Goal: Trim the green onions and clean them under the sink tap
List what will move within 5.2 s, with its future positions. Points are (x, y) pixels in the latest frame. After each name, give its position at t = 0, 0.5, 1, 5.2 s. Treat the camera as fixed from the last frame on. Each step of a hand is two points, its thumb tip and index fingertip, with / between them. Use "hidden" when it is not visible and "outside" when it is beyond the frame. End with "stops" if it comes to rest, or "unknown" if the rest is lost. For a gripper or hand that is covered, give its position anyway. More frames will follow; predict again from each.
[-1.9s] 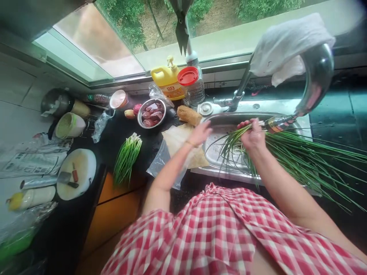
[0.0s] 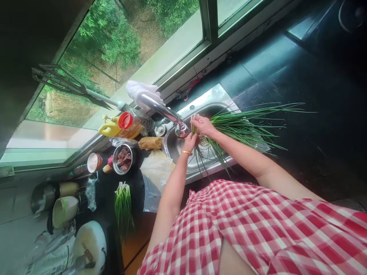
small bunch of green onions: (196, 141) (192, 134) (195, 136) (190, 160)
left hand: (198, 131)/(198, 134) (195, 135)/(197, 142) unknown
right hand: (189, 122)/(191, 125) (187, 116)/(189, 123) (190, 117)/(191, 124) (191, 134)/(190, 139)

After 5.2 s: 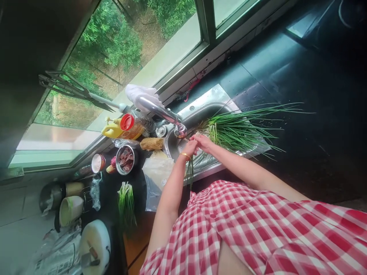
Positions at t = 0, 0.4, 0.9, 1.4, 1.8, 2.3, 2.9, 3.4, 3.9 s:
small bunch of green onions: (190, 160) (193, 156) (191, 160) (193, 156) (200, 138) (214, 116) (198, 135) (195, 140) (194, 152)
left hand: (199, 139)/(201, 145) (197, 139)/(198, 142) (197, 141)/(199, 145) (200, 141)/(200, 144) (199, 129)/(200, 131) (196, 148)/(196, 150) (198, 136)/(201, 142) (194, 145)/(188, 132) (195, 140)/(196, 139)
right hand: (191, 135)/(191, 140) (198, 132)/(199, 135) (194, 131)/(194, 136) (194, 133)/(191, 137) (199, 117)/(200, 123) (223, 88)/(219, 98) (195, 118)/(198, 124) (191, 129)/(194, 133) (204, 120)/(201, 125)

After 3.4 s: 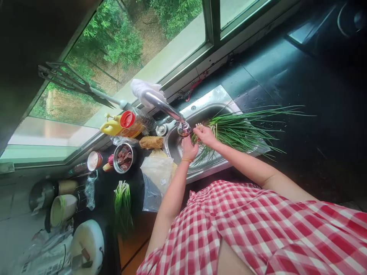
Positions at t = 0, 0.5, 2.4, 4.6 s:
small bunch of green onions: (196, 140) (194, 151) (192, 153) (114, 197)
left hand: (194, 144)/(189, 132) (196, 139)/(197, 139) (190, 139)/(191, 141) (129, 171)/(127, 167)
right hand: (193, 128)/(195, 133) (205, 120)/(202, 124) (190, 130)/(193, 132) (207, 137)/(213, 133)

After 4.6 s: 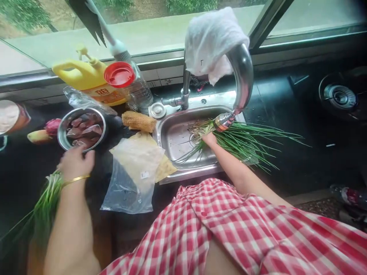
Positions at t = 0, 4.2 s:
left hand: (92, 153)/(87, 146) (192, 141)/(191, 145)
right hand: (201, 136)/(206, 133) (197, 140)/(198, 140)

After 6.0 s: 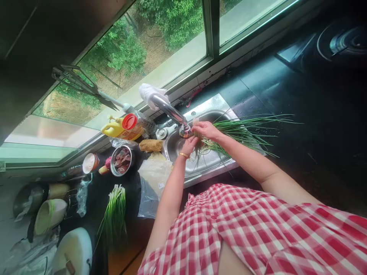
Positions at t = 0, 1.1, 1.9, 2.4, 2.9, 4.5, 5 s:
small bunch of green onions: (198, 143) (200, 146) (200, 145) (193, 151) (195, 155) (183, 161) (187, 165)
left hand: (198, 137)/(200, 139) (197, 144)/(197, 142) (192, 145)/(193, 140) (195, 146)/(195, 144) (198, 144)/(204, 146) (184, 153)/(185, 157) (186, 155)/(188, 158)
right hand: (191, 126)/(192, 130) (196, 132)/(198, 135) (197, 132)/(199, 135) (188, 140)/(189, 144) (195, 138)/(191, 141) (200, 141)/(201, 143) (202, 144)/(203, 142)

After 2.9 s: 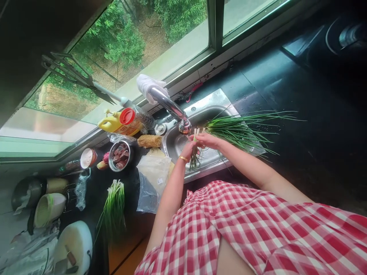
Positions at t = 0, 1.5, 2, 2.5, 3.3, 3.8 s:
small bunch of green onions: (194, 151) (181, 157) (185, 162) (189, 154) (186, 160) (189, 157)
left hand: (197, 141)/(203, 142) (183, 149)/(184, 153) (185, 151)/(187, 154) (188, 143)/(190, 145) (189, 146)/(186, 148) (191, 143)/(190, 145)
right hand: (194, 135)/(191, 137) (199, 137)/(200, 139) (202, 140)/(202, 138) (192, 134)/(195, 137) (201, 130)/(195, 135) (195, 127)/(194, 133)

